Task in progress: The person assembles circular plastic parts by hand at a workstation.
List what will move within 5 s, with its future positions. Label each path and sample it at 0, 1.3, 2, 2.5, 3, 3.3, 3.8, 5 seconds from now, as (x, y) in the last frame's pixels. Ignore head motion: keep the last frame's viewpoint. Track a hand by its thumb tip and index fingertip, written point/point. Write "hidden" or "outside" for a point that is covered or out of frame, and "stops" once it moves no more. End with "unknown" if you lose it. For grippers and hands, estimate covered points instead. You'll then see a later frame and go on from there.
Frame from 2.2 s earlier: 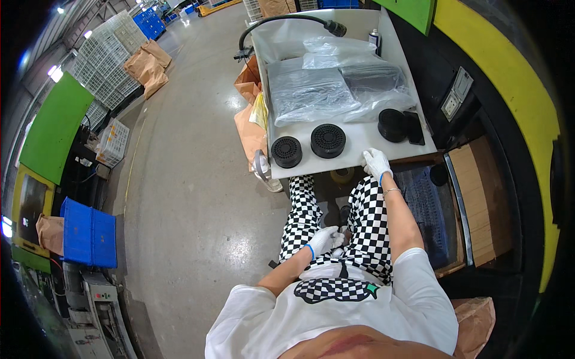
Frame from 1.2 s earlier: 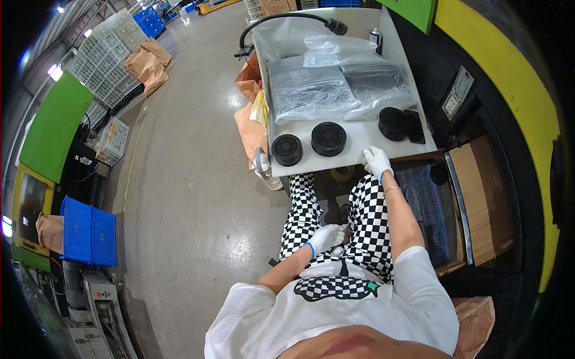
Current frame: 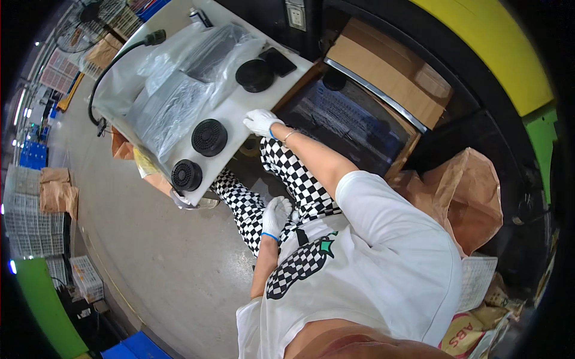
black perforated plastic disc: hidden hidden (315, 131) (322, 138) (311, 131) (316, 132) (298, 138) (272, 151)
left hand: (276, 199)/(281, 199) (277, 200)/(284, 198) (279, 200)/(287, 199) (273, 197)/(278, 196) (312, 154)/(284, 110) (337, 168)/(305, 113) (288, 136)/(286, 128) (261, 152)/(256, 145)
right hand: (244, 121)/(250, 124) (245, 120)/(248, 122) (335, 135)/(344, 128) (336, 145)/(339, 144) (339, 117)/(334, 119) (341, 113)/(333, 116) (345, 106)/(332, 104) (337, 158)/(340, 144)

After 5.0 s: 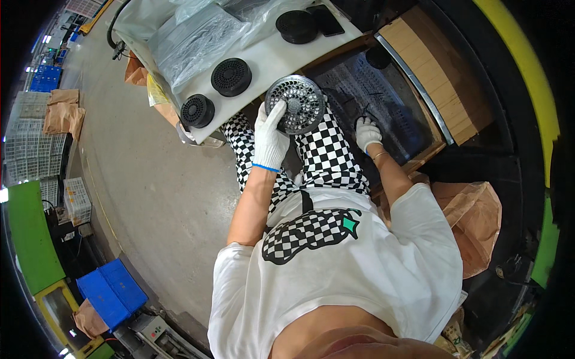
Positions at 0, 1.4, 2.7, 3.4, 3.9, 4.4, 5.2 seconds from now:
black perforated plastic disc: (295, 105) (279, 117) (272, 120) (253, 113) (260, 111) (255, 109) (259, 104)
black perforated plastic disc: (364, 124) (289, 106) (292, 122) (268, 110) (278, 107) (277, 124) (272, 132)
left hand: (283, 103)/(280, 95) (262, 119)/(263, 108) (267, 118)/(266, 105) (248, 111)/(244, 103) (253, 109)/(248, 102) (249, 109)/(246, 99) (250, 106)/(258, 96)
right hand: (354, 132)/(362, 119) (345, 72)/(305, 83) (298, 114)/(294, 109) (360, 137)/(363, 134) (305, 105)/(300, 91) (294, 107)/(285, 94) (289, 97)/(293, 106)

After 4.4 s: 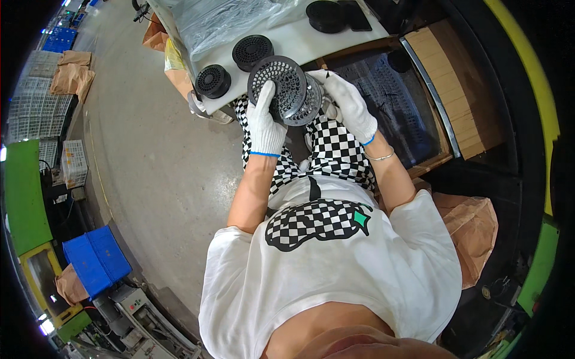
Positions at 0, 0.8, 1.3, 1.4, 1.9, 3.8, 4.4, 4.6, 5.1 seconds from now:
black perforated plastic disc: (277, 86) (283, 80) (264, 77) (256, 74) (279, 78) (310, 147) (307, 148) (295, 122) (294, 135)
black perforated plastic disc: (299, 101) (294, 108) (276, 98) (274, 96) (299, 91) (297, 159) (294, 160) (284, 130) (282, 140)
left hand: (271, 84)/(269, 75) (274, 81)/(283, 73) (256, 78)/(262, 70) (249, 78)/(250, 70) (282, 88)/(281, 80) (286, 114)/(293, 131) (273, 121)/(281, 139) (247, 112)/(263, 130) (254, 104)/(268, 116)
right hand: (318, 89)/(310, 75) (315, 78)/(317, 88) (290, 126)/(299, 128) (324, 107)/(318, 106) (358, 86)/(349, 82) (299, 114)/(288, 127) (309, 108)/(289, 126) (294, 109)/(294, 106) (291, 94)/(272, 115)

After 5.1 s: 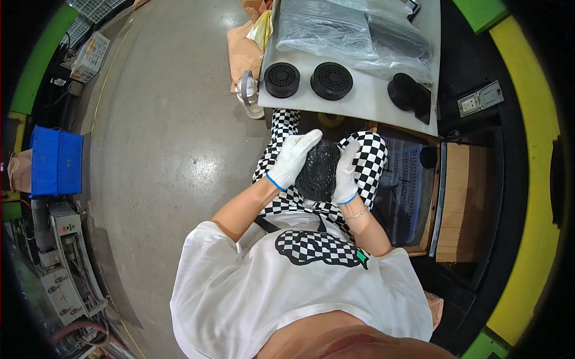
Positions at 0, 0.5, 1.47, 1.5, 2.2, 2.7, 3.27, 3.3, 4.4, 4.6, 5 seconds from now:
black perforated plastic disc: (318, 170) (314, 107) (285, 78) stops
black perforated plastic disc: (318, 173) (314, 111) hidden hidden hidden hidden hidden hidden hidden hidden hidden
left hand: (318, 129)/(321, 147) (298, 89)/(303, 88) (264, 89)/(252, 79) (267, 88)/(254, 77) (295, 91)/(293, 63) (293, 91)/(293, 67) (310, 91)/(320, 51) (312, 92)/(323, 53) (320, 137)/(323, 120) (359, 106)/(357, 99) (388, 76)/(379, 81)
right hand: (348, 140)/(320, 145) (333, 98)/(327, 100) (366, 93)/(371, 95) (367, 96)/(372, 97) (368, 103)/(368, 105) (365, 101)/(366, 106) (360, 100)/(364, 96) (358, 100)/(363, 93) (395, 106)/(399, 106) (413, 109)/(412, 110) (412, 110)/(414, 113)

